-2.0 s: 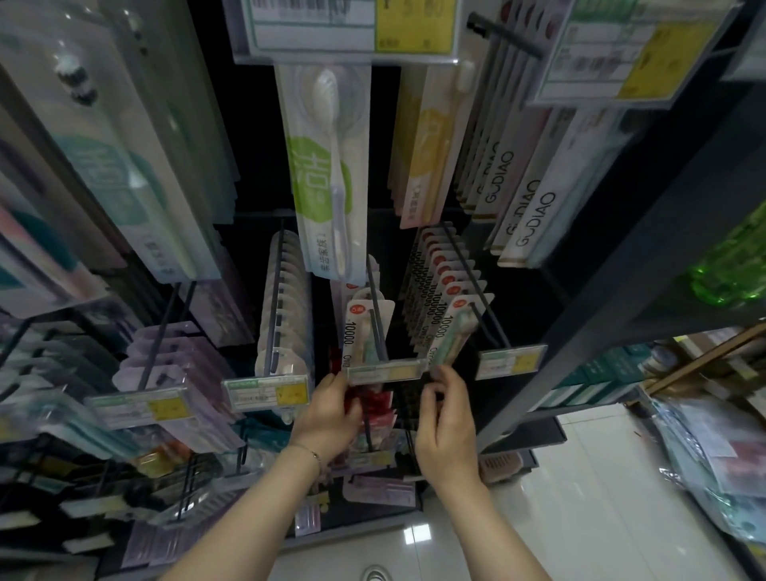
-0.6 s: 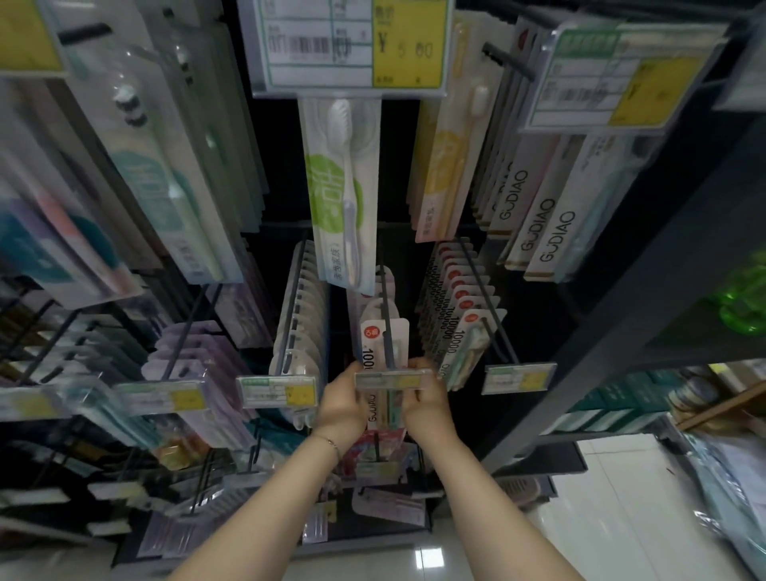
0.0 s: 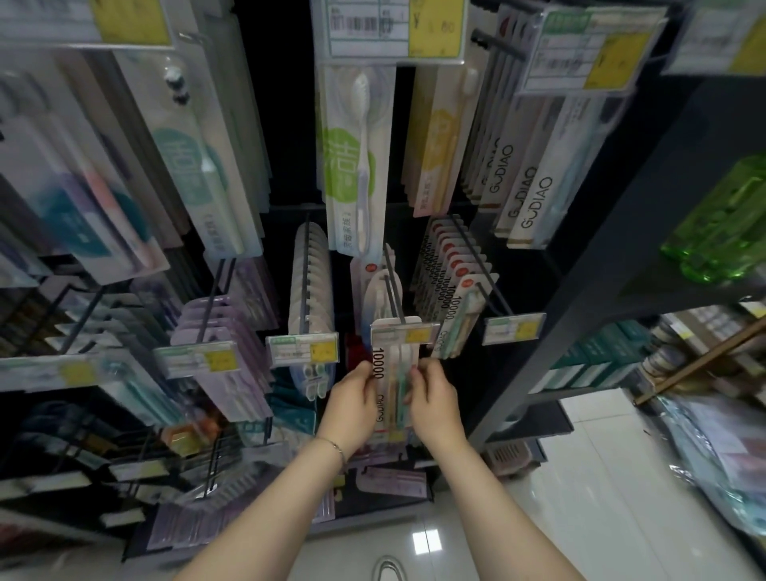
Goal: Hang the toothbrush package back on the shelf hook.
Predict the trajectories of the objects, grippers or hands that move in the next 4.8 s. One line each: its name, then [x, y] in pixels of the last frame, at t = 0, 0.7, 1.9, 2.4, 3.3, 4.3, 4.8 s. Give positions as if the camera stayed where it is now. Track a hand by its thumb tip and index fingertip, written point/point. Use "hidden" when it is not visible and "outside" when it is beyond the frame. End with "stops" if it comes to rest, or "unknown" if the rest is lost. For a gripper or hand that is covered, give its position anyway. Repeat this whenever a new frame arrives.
white GUDIAO twin toothbrush pack: [394, 379] [445, 401] [497, 379] [491, 381] [471, 328] stops
rounded blue twin toothbrush pack: [382, 297] [382, 297] [382, 297] [382, 297] [382, 297] [382, 307] [389, 320]
left hand: [372, 379]/[382, 382] [429, 392]/[431, 403] [481, 370]/[487, 382] [474, 365]/[484, 374] [414, 367]/[416, 356] [385, 343]/[364, 307] [393, 332]/[378, 306]
right hand: [414, 370]/[409, 376] [468, 391]/[455, 404] [513, 364]/[506, 350] [508, 360]/[503, 345] [467, 371]/[472, 365] [390, 336]/[414, 297] [404, 315]/[397, 317]

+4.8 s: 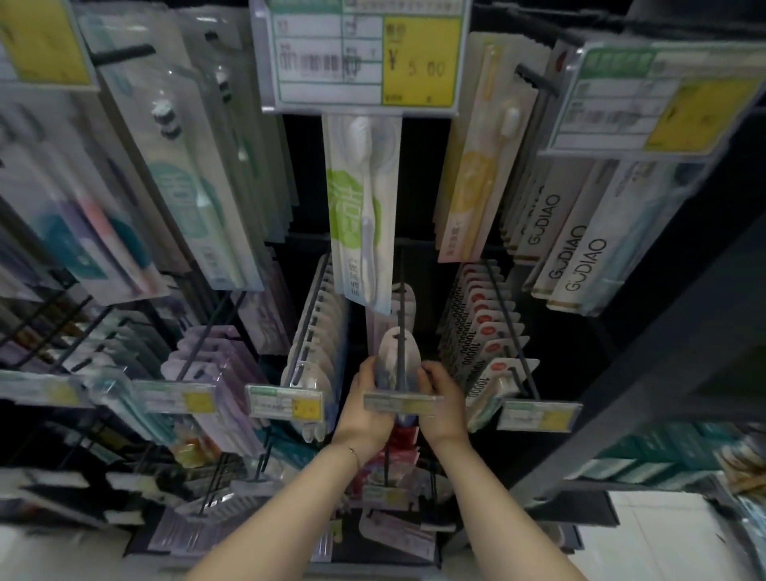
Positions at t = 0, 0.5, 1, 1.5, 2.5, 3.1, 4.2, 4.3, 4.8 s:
rounded blue twin toothbrush pack: [399, 371] [399, 426] [358, 480] [305, 461] [306, 410] stops
GUDIAO pink toothbrush pack: [382, 321] [382, 321] [382, 321] [382, 321] [382, 321] [382, 321] [389, 337] [390, 336] [387, 344]
left hand: [402, 385]/[390, 353] [387, 435]/[382, 394] [344, 472]/[344, 452] [297, 461]/[285, 419] [300, 432]/[302, 404] [286, 465]/[273, 422] [407, 383]/[376, 376] [401, 356]/[374, 327] [404, 356]/[388, 332]
right hand: [417, 367]/[407, 370] [427, 406]/[410, 403] [385, 450]/[373, 459] [332, 426]/[323, 433] [337, 405]/[319, 395] [344, 412]/[352, 403] [404, 358]/[403, 334] [399, 356]/[395, 336] [395, 353]/[385, 358]

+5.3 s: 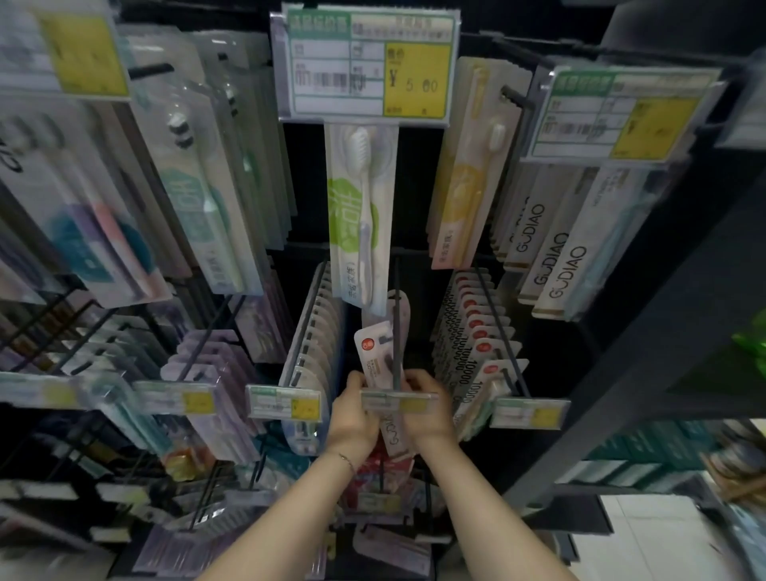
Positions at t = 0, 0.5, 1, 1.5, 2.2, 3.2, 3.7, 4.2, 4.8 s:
GUDIAO pink toothbrush pack: [385, 388] [367, 435] [337, 501] [354, 404] [530, 297] [619, 219] [596, 247] stops
left hand: [378, 395]/[372, 394] [354, 423]/[353, 434] [328, 492]/[329, 494] [327, 406]/[329, 408] [514, 286]/[519, 288] [617, 217]/[628, 212] [538, 259]/[534, 250] [422, 357]/[415, 349] [311, 444]/[308, 434]
right hand: [390, 388]/[390, 384] [386, 423]/[379, 424] [359, 493]/[354, 497] [346, 442]/[373, 417] [490, 340]/[534, 313] [573, 271]/[619, 264] [577, 325]/[642, 293] [457, 392]/[477, 381] [389, 460]/[403, 459]

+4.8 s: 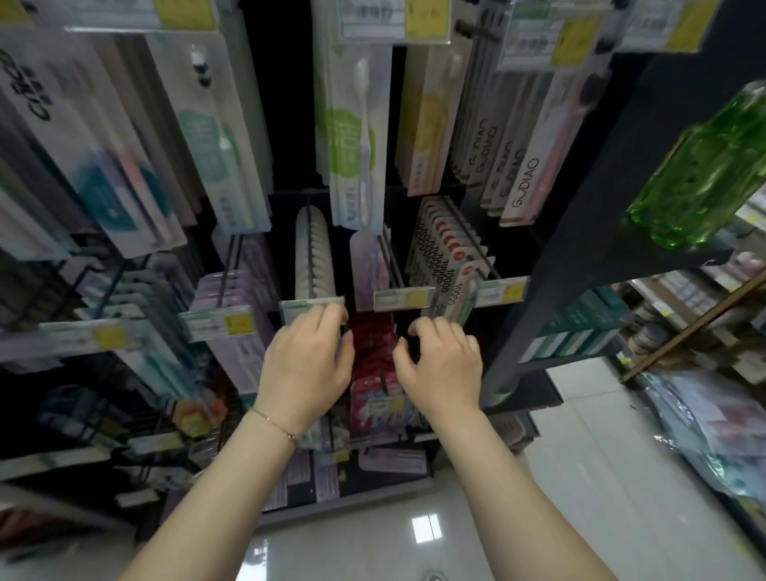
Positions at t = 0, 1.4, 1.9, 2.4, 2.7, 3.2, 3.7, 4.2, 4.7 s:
lilac toothbrush pack: [369, 267] [370, 265] [362, 267] [373, 299] [379, 325] [374, 374] [298, 405] [238, 375] [247, 353]
left hand: [348, 330]/[343, 327] [367, 277]/[348, 266] [368, 288]/[358, 283] [374, 309]/[367, 313] [367, 333]/[367, 335] [360, 377]/[361, 385] [279, 412]/[286, 420] [225, 386]/[234, 387] [234, 357]/[241, 358]
right hand: [405, 340]/[415, 339] [386, 274]/[381, 274] [381, 271]/[380, 285] [385, 294]/[384, 305] [395, 321]/[386, 325] [392, 369]/[385, 375] [320, 402]/[314, 415] [267, 364]/[267, 367] [275, 345]/[276, 355]

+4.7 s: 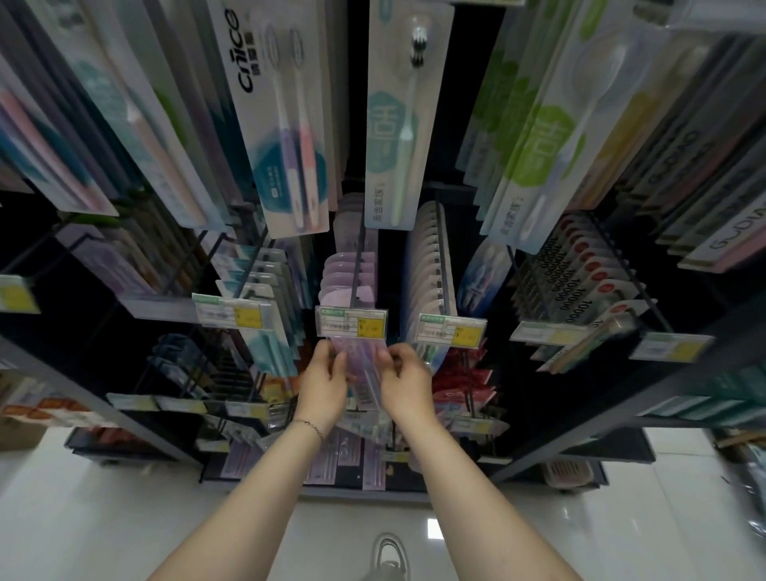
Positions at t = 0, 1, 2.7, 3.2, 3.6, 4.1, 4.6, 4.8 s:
rounded blue twin toothbrush pack: [483, 276] [483, 276] hidden [481, 267] [487, 299] [497, 347] [493, 365] [496, 369]
left hand: [341, 351]/[347, 353] [402, 407]/[398, 392] unknown
right hand: [385, 348]/[382, 357] [450, 404]/[450, 386] unknown

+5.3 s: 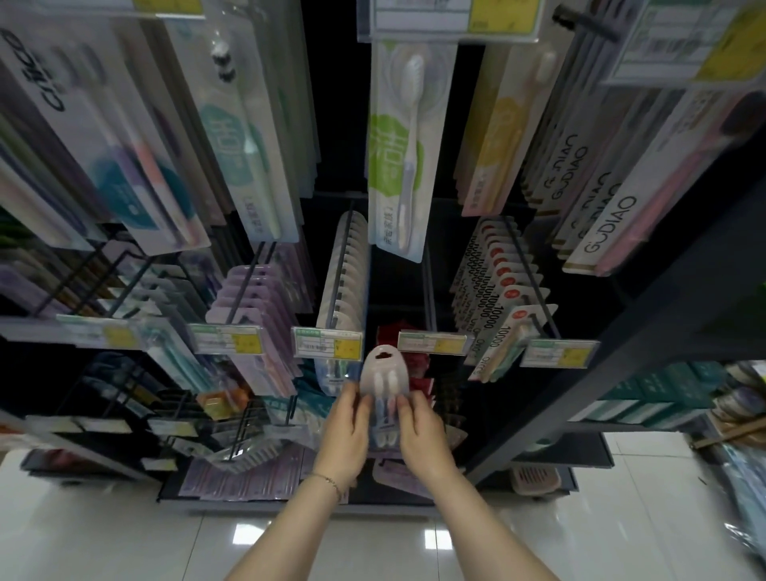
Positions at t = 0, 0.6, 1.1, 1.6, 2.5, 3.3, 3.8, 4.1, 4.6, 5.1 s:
rounded blue twin toothbrush pack: [384, 397] [341, 387] [340, 378] [338, 365] stops
left hand: [369, 395]/[376, 400] [324, 380]/[329, 383] [323, 367]/[327, 374] [322, 363]/[326, 362] [316, 362]/[323, 354] [315, 366]/[317, 364] [305, 375]/[302, 371] [301, 392]/[290, 378] [286, 403]/[276, 383] [221, 422]/[217, 405]
right hand: [400, 398]/[392, 409] [358, 379]/[354, 395] [359, 371]/[356, 389] [354, 371]/[349, 378] [357, 372]/[352, 389] [351, 376]/[349, 379] [379, 376]/[383, 376] [392, 384]/[401, 382] [385, 392]/[393, 381] [292, 424]/[305, 411]

